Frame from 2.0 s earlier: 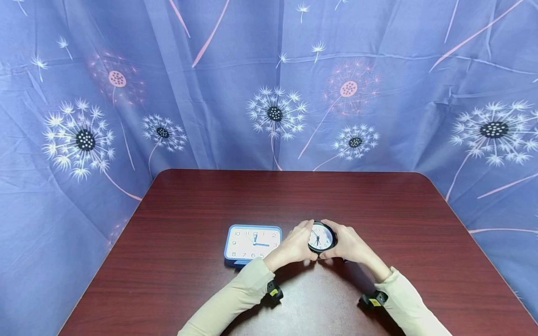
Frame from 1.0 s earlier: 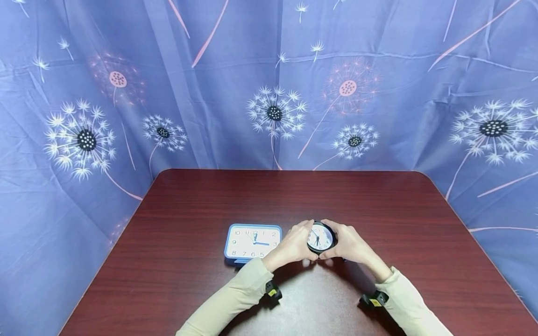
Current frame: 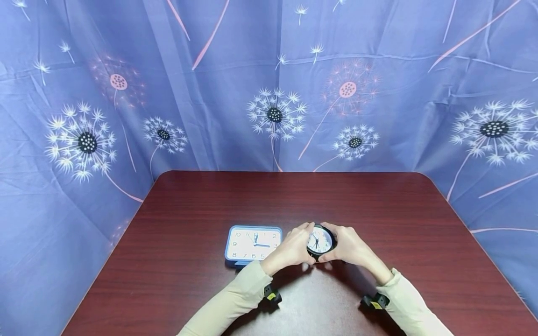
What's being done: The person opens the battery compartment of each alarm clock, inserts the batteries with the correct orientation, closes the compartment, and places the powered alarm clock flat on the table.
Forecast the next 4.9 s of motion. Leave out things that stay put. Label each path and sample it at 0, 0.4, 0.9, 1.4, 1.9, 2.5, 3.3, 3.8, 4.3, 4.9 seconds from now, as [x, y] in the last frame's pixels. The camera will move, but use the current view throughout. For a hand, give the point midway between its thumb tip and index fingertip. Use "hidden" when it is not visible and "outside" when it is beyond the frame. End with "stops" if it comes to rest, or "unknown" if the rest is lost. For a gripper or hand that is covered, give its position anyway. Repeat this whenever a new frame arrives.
right hand: [322, 243] [321, 243] [322, 242] [324, 241] [325, 240] [326, 239] [325, 238] [325, 237] [326, 237] [328, 233]

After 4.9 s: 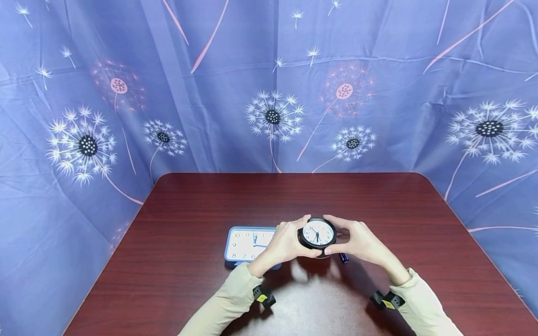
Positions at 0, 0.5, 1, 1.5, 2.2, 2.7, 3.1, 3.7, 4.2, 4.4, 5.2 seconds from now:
left hand: [318, 234] [316, 231] [314, 228] [314, 228] [315, 230] [317, 229] [318, 226] [313, 224] [312, 223] [313, 223] [318, 224]
right hand: [326, 233] [330, 224] [334, 221] stops

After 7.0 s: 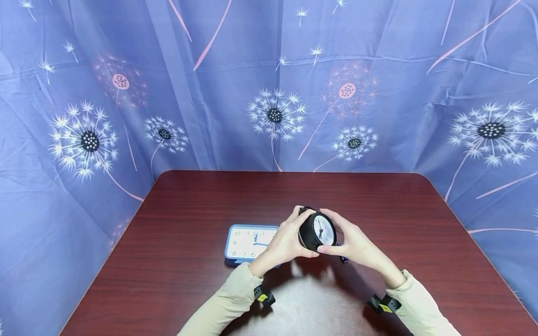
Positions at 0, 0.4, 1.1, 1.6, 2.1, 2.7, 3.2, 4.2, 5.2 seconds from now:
left hand: [322, 234] [322, 235] [320, 231] [317, 226] [314, 226] [325, 231] [325, 231] [322, 233] [325, 240]

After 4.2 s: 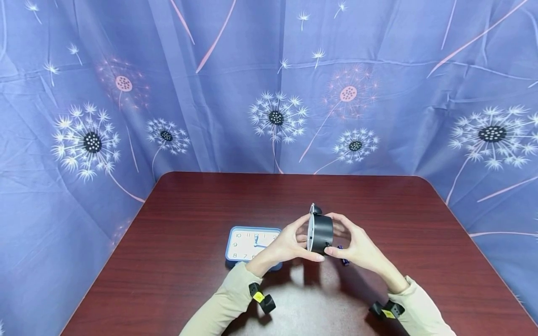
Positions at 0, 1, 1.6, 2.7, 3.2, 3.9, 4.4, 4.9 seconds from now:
right hand: [326, 233] [326, 234] [326, 234] [325, 237] [327, 242] stops

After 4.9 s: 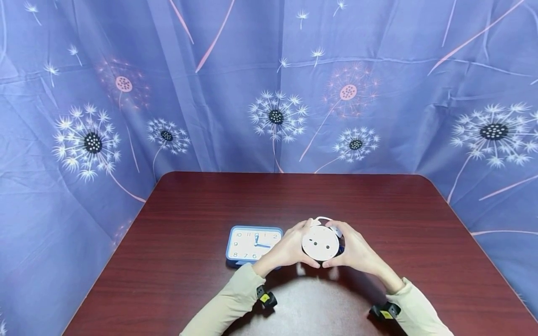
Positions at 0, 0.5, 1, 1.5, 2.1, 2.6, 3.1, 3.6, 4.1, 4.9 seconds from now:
right hand: [327, 245] [324, 248] [324, 249] [325, 249] [326, 250] [326, 249] [324, 250] [326, 249] [327, 245] [325, 258]

